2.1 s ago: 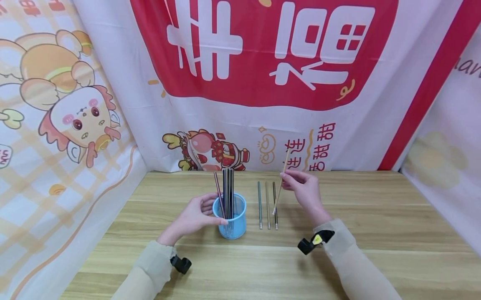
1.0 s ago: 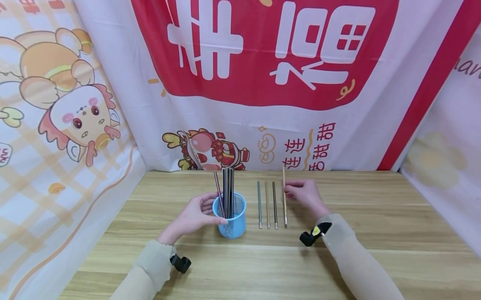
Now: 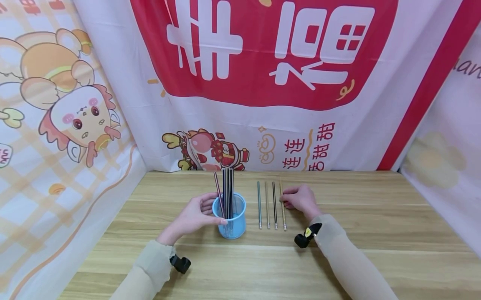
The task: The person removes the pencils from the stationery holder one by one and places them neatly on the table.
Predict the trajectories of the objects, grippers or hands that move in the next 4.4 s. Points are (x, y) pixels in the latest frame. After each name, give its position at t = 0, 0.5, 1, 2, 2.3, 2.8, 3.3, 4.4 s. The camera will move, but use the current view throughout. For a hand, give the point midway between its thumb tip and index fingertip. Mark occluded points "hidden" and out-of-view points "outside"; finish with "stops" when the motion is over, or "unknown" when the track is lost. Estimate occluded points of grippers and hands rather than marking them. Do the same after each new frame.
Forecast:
right hand: (278, 196) (277, 196) (278, 195) (267, 172) (253, 176) (236, 185) (228, 190) (229, 186)

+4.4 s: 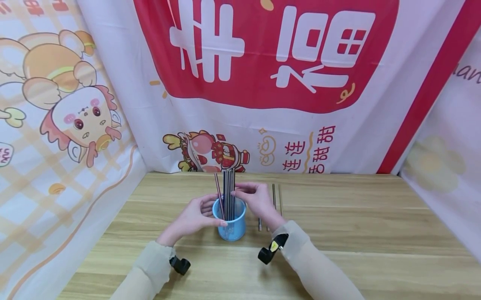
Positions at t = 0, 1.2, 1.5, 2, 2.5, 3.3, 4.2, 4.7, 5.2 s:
black striped pencil: (234, 197) (243, 186) (248, 182) (260, 174) (271, 172) (282, 175) (293, 181) (292, 195) (292, 203)
right hand: (230, 187) (242, 174) (248, 170) (262, 163) (272, 160) (283, 163) (292, 170) (289, 180) (288, 190)

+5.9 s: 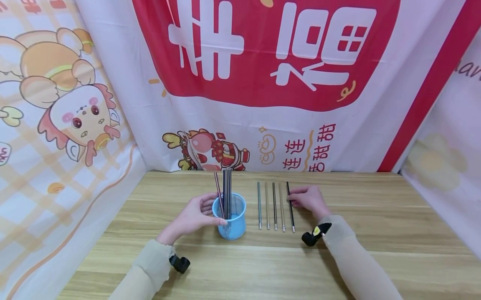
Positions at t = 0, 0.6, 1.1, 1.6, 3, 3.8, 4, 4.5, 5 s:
right hand: (285, 195) (284, 195) (284, 195) (285, 193) (261, 170) (231, 187) (228, 189) (226, 191) (231, 189)

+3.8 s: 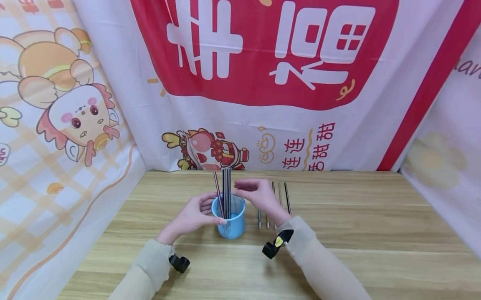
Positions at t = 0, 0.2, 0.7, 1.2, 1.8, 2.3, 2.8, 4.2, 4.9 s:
dark blue pencil: hidden hidden (234, 196) (235, 196) (237, 193) (239, 192) (248, 178) (281, 175) (292, 183)
right hand: (230, 186) (228, 189) (226, 191) (231, 188) (233, 185) (238, 181) (248, 167) (280, 163) (288, 169)

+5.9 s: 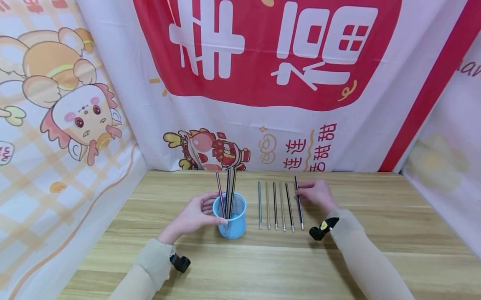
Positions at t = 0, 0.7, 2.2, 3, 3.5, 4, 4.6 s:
right hand: (293, 189) (292, 193) (293, 181) (274, 164) (254, 169) (241, 175) (234, 185)

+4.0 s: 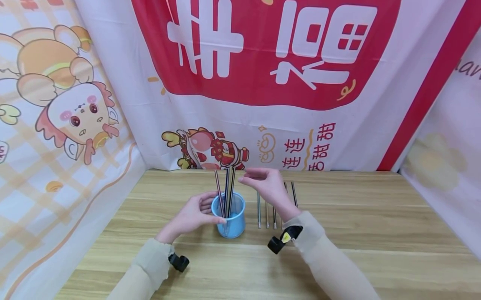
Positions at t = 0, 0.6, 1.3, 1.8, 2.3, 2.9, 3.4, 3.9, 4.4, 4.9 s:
black pencil: (232, 195) (232, 195) (232, 195) (231, 195) (231, 196) (234, 194) (237, 190) (243, 181) (255, 169) (269, 166)
right hand: (239, 174) (232, 184) (229, 184) (229, 184) (229, 184) (231, 183) (235, 176) (244, 166) (258, 156) (272, 152)

